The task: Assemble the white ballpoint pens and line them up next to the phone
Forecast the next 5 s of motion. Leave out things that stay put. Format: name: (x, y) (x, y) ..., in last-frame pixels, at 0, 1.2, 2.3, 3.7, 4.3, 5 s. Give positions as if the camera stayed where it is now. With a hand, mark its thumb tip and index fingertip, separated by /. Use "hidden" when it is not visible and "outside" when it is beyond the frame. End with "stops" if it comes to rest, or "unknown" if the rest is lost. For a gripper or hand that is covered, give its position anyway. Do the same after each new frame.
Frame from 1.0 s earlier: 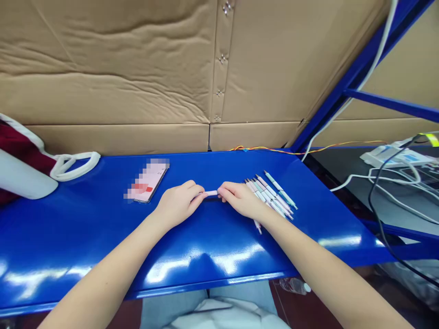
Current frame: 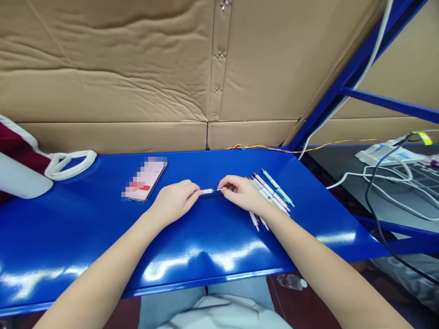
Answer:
white and pink ballpoint pen: (198, 193) (192, 197) (178, 198) (189, 194) stops
left hand: (200, 192)/(199, 194) (205, 200)/(210, 198) (207, 199)/(205, 199) (193, 196)/(193, 196) stops
right hand: (224, 191)/(219, 191) (213, 197)/(216, 194) (213, 198)/(214, 198) (221, 189)/(218, 191) (218, 192)/(216, 196) (221, 197)/(217, 193)

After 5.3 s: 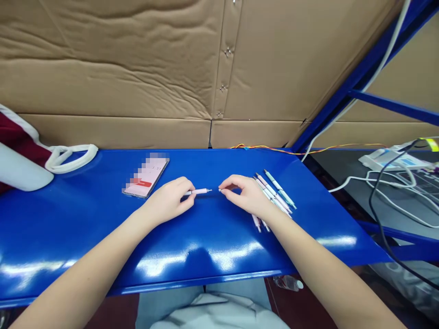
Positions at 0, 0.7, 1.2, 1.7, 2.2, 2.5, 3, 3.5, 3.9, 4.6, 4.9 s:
white and pink ballpoint pen: (191, 192) (195, 195) (194, 197) (193, 197) (193, 197) (195, 195) (196, 197) (196, 198) (197, 197) (204, 189) (204, 190)
small metal pen tip: (219, 189) (214, 194) (213, 196) (211, 196) (212, 195) (213, 193) hidden hidden hidden hidden hidden
right hand: (224, 191)/(219, 192) (216, 195)/(213, 195) (214, 198)/(212, 199) (216, 196)/(212, 197) (214, 197)/(214, 195) (214, 194)/(214, 197) (213, 196)/(213, 200) (213, 197)/(213, 201) (213, 197)/(212, 200) (221, 183)/(225, 194) (222, 183)/(222, 191)

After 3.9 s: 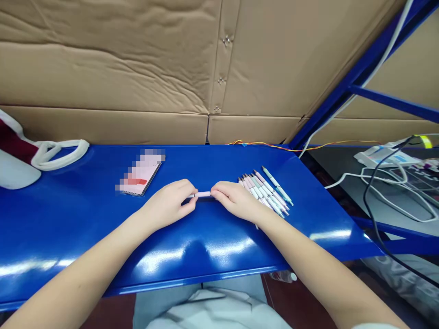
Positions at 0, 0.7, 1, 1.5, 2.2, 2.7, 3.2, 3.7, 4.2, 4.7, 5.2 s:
white and pink ballpoint pen: (195, 195) (202, 186) (202, 187) (201, 187) (168, 173) (163, 175) stops
white and pink ballpoint pen: hidden (248, 206) (248, 206) (248, 206) (248, 204) (217, 186) (198, 195) (197, 198) stops
left hand: (195, 197)/(196, 198) (194, 191)/(194, 187) (197, 191)/(195, 192) (196, 192)/(192, 191) (168, 174)/(163, 173) (206, 192)/(202, 190) (200, 197)/(199, 195) (200, 200)/(200, 200) (197, 199)/(199, 196) stops
right hand: (211, 194)/(210, 197) (220, 180)/(223, 191) (220, 180)/(220, 188) (219, 180)/(220, 188) (238, 187)/(237, 181) (225, 182)/(224, 172) (216, 192)/(214, 200) (214, 197)/(216, 202) (214, 193)/(215, 199) (213, 198)/(214, 198) (216, 197)/(215, 197)

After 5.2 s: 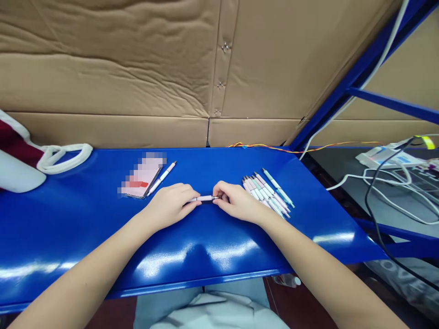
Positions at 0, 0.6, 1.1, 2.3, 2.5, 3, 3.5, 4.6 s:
white and pink ballpoint pen: (195, 199) (191, 195) (187, 195) (186, 195) (186, 195) (192, 189) stops
small metal pen tip: (215, 197) (227, 192) (219, 195) (222, 203) (222, 203) (222, 203) (222, 203) hidden
small metal spring: hidden hidden (216, 195) (206, 212) (205, 211) (218, 185) (217, 186) (213, 185)
left hand: (198, 202)/(199, 199) (194, 199)/(196, 196) (198, 200)/(197, 191) (192, 201)/(195, 192) (186, 196)/(188, 193) (189, 192)/(190, 189) stops
right hand: (216, 199)/(215, 199) (228, 193)/(224, 195) (219, 198)/(217, 195) (214, 209)/(215, 201) (207, 214)/(209, 212) (226, 187)/(220, 189) (226, 186)/(218, 188) (222, 202)/(218, 189)

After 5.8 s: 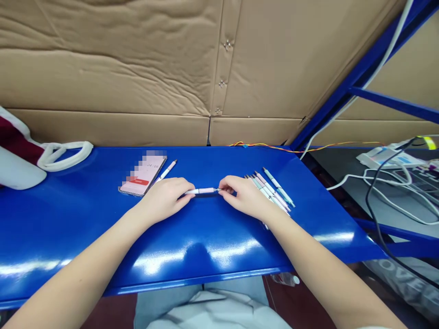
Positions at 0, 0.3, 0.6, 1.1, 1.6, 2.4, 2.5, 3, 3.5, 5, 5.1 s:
white and pink ballpoint pen: (195, 191) (196, 191) (197, 191) (198, 190) (198, 191) (199, 191) (199, 191) (183, 181) (179, 183) stops
white and pink ballpoint pen: hidden hidden hidden hidden hidden hidden hidden (261, 201) (258, 200) (197, 196) (198, 199)
small metal pen tip: (219, 190) (217, 190) (218, 190) (218, 190) (219, 190) (205, 175) (203, 173) (195, 165) (193, 170) stops
left hand: (193, 195)/(194, 192) (193, 195)/(195, 193) (194, 195)/(195, 193) (194, 194)/(197, 193) (195, 195)/(197, 194) (196, 194)/(196, 193) (196, 194)/(196, 193) (186, 186)/(180, 188) (186, 182)/(179, 182) (198, 199)/(199, 198) (199, 201)/(200, 200)
right hand: (223, 191)/(220, 193) (220, 193)/(218, 194) (219, 190)/(218, 193) (218, 191)/(218, 195) (217, 193)/(217, 194) (218, 190)/(217, 195) (218, 190)/(219, 197) (237, 182)/(240, 180) (243, 184)/(239, 180) (214, 195)/(215, 203) (214, 201)/(211, 209)

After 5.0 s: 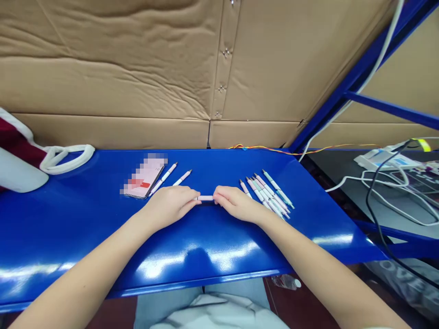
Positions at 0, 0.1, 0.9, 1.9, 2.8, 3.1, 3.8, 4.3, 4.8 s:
white and pink ballpoint pen: (198, 198) (198, 201) (195, 201) (197, 202) (197, 198) (197, 197) (190, 197) (185, 199) (186, 199)
left hand: (198, 201)/(199, 200) (199, 203)/(200, 202) (197, 202)/(199, 203) (198, 201)/(202, 200) (199, 201)/(200, 201) (199, 200)/(201, 198) (197, 199)/(194, 198) (207, 200)/(207, 199) (207, 206)/(203, 200)
right hand: (214, 197)/(215, 205) (215, 203)/(212, 211) (214, 201)/(213, 204) (214, 201)/(212, 200) (216, 197)/(215, 203) (215, 196)/(213, 201) (223, 193)/(222, 194) (212, 198)/(212, 200) (223, 197)/(220, 195)

